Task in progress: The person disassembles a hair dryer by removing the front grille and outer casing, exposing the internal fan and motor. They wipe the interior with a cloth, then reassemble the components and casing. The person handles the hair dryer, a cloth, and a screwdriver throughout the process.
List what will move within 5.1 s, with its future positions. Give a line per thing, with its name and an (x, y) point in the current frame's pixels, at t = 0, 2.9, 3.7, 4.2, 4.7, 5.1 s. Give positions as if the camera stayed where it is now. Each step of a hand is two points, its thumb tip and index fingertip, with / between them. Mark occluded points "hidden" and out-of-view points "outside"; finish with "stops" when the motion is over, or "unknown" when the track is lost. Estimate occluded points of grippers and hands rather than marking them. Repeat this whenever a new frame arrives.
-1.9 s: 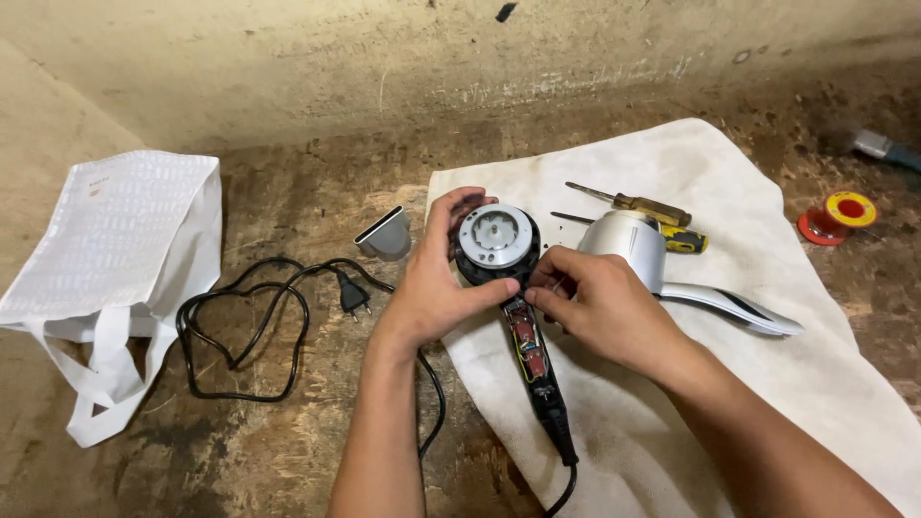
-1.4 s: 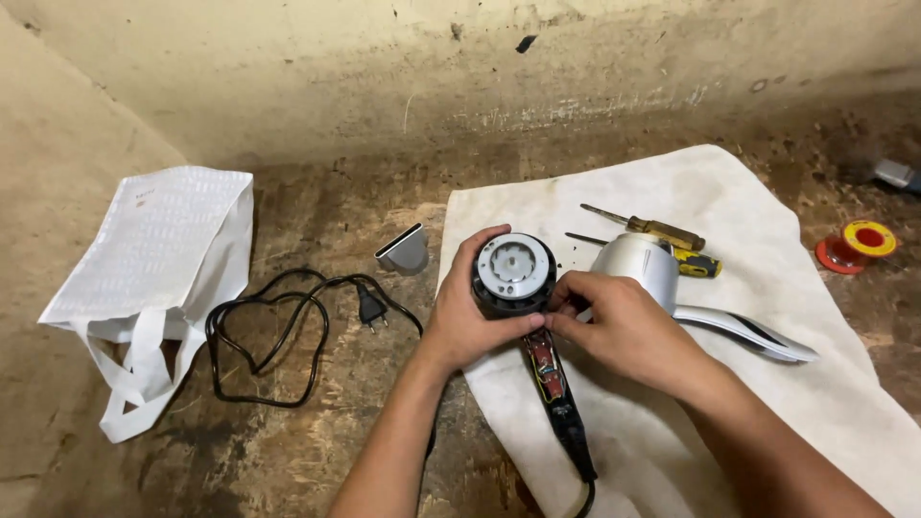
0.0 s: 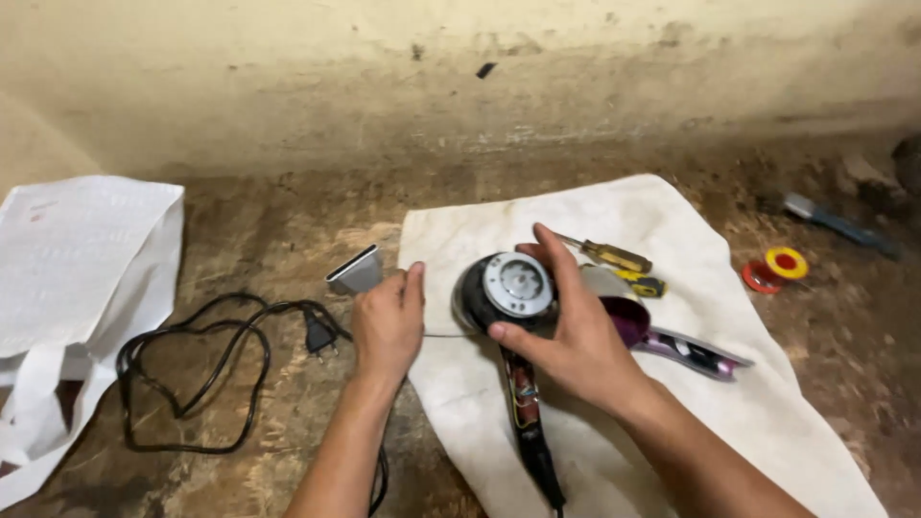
black fan motor unit with silver disc: (512, 288) (536, 299) stops

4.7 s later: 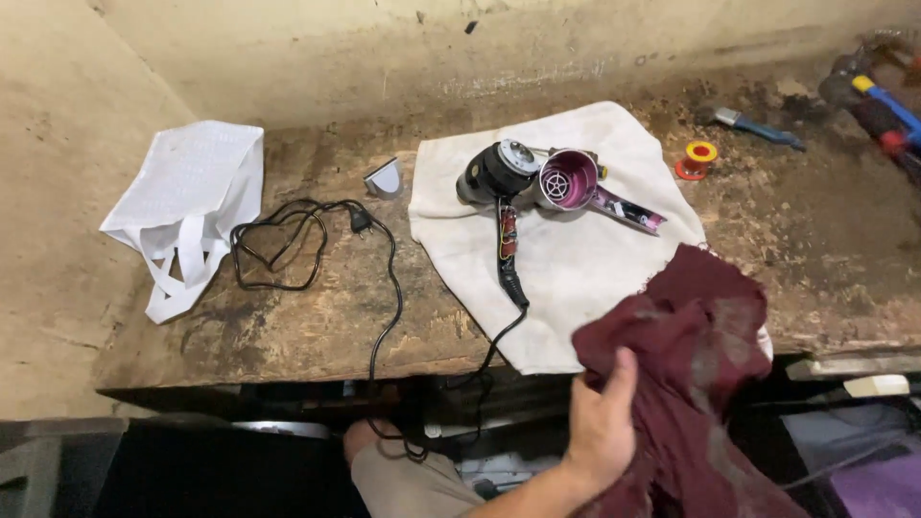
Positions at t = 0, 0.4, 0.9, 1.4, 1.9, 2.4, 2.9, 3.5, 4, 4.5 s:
maroon patterned cloth: (676, 381) (342, 352) (427, 311) (428, 313) (417, 320) (409, 326) (414, 324) (414, 317) (415, 320) (485, 319)
left hand: (615, 352)/(629, 355) (299, 273)/(344, 272) (381, 201)/(379, 205) (382, 202)/(378, 206) (386, 204)/(377, 213) (385, 203)/(378, 214) (384, 203)/(378, 213) (367, 199)/(377, 218) (364, 203)/(365, 199) (530, 382)/(505, 350)

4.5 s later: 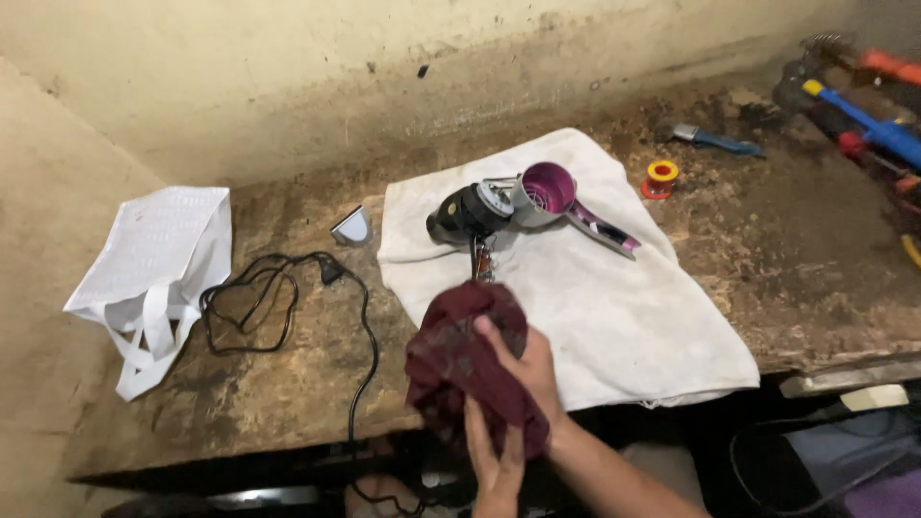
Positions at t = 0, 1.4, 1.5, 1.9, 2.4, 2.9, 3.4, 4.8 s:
black hair dryer body with cord: (475, 230) (462, 223) (463, 226) (463, 237) (452, 239) (463, 241) stops
maroon patterned cloth: (468, 363) (309, 239) stops
black fan motor unit with silver disc: (489, 203) (474, 193) (473, 194) (472, 209) (449, 212) (480, 204) (475, 206) (471, 210)
left hand: (512, 433)/(484, 399) (414, 173)/(450, 171) (418, 176)/(449, 171) (432, 185)/(451, 179) (411, 181)/(445, 175) (419, 186)/(449, 185) (418, 186)/(446, 186) (410, 189)/(443, 185)
right hand: (476, 334)/(468, 334) (482, 261)/(475, 235) (475, 260)/(467, 231) (469, 261)/(462, 235) (460, 256)/(454, 241) (464, 246)/(472, 243) (461, 243)/(466, 242) (466, 265)/(470, 252)

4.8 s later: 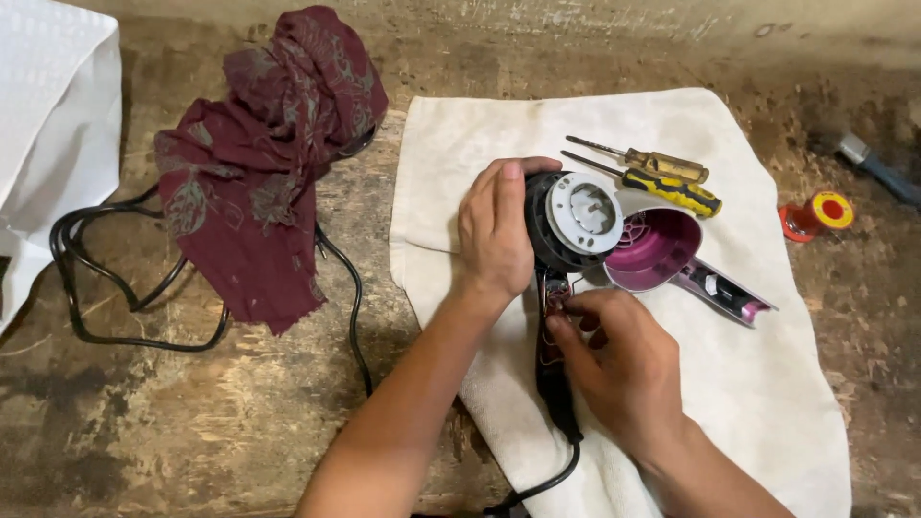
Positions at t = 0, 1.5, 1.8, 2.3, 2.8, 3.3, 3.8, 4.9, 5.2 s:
black hair dryer body with cord: (553, 273) (543, 284) (539, 283) (538, 284) (543, 288) (558, 287) stops
black fan motor unit with silver disc: (577, 217) (564, 219) (556, 219) (555, 219) (561, 224) (593, 229) (600, 234) (619, 249) (611, 247)
left hand: (504, 170)/(553, 169) (488, 171)/(548, 175) (480, 172)/(545, 171) (481, 172)/(542, 172) (505, 180)/(552, 172) (555, 197)/(586, 169) (568, 231)/(584, 170) (634, 314)/(618, 191) (635, 312)/(615, 189)
right hand: (558, 321)/(570, 302) (560, 345)/(541, 306) (552, 355)/(546, 316) (540, 329)/(542, 301) (615, 284)/(616, 261) (606, 242)/(615, 183) (614, 256)/(625, 177) (645, 305)/(645, 206) (667, 246)/(657, 222)

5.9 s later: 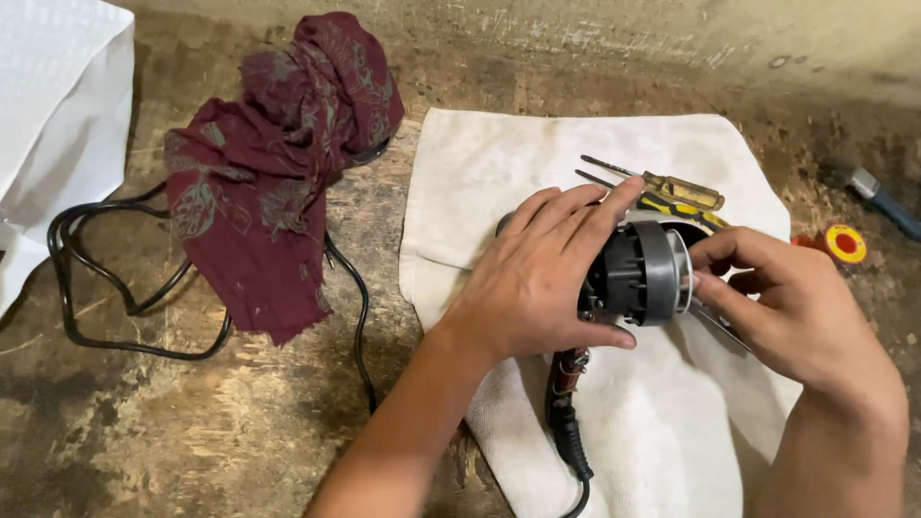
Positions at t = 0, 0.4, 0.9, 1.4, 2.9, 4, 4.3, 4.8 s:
black hair dryer body with cord: (567, 314) (565, 299) (567, 296) (583, 307) (607, 301) (614, 299) stops
black fan motor unit with silver disc: (645, 272) (649, 285) (654, 292) (656, 266) (657, 261) (658, 268) (661, 271) (663, 275)
left hand: (634, 347)/(633, 182) (612, 328)/(598, 247) (622, 307)/(605, 246) (657, 302)/(626, 231) (687, 315)/(636, 234) (675, 339)/(630, 241) (679, 343)/(635, 244) (685, 348)/(636, 248)
right hand: (694, 278)/(692, 275) (697, 292)/(695, 289) (699, 288)/(701, 309) (696, 254)/(682, 261) (690, 237)/(676, 257) (694, 243)/(676, 254) (695, 243)/(684, 265) (691, 238)/(689, 276)

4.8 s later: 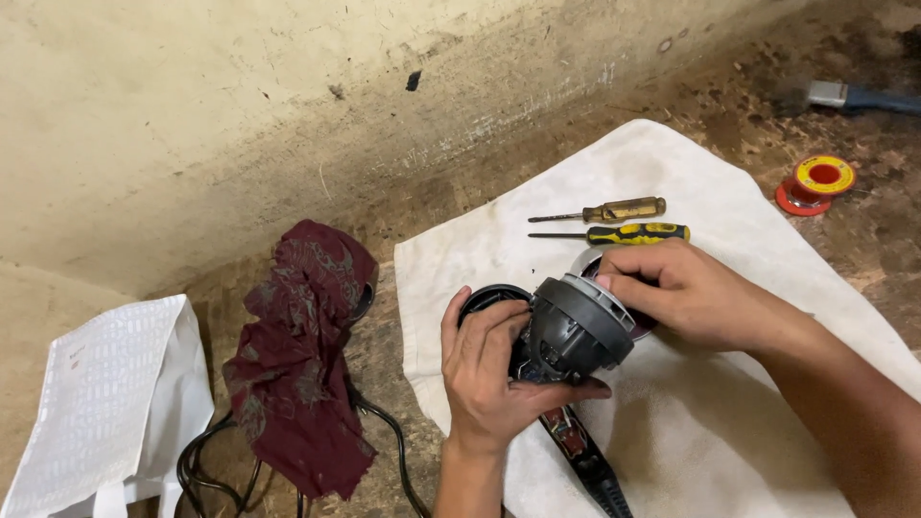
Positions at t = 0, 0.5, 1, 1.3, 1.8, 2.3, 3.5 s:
black fan motor unit with silver disc: (578, 329) (578, 329) (577, 328) (576, 328) (570, 327) (553, 317) (548, 317)
left hand: (612, 395)/(527, 327) (612, 395)/(527, 326) (612, 395)/(527, 326) (611, 396)/(525, 326) (599, 368)/(522, 321) (558, 357)/(510, 322) (586, 350)/(504, 321)
right hand: (598, 280)/(622, 309) (601, 282)/(622, 309) (603, 285)/(608, 309) (603, 287)/(609, 308) (601, 279)/(589, 281) (584, 452)/(554, 367) (690, 292)/(696, 295)

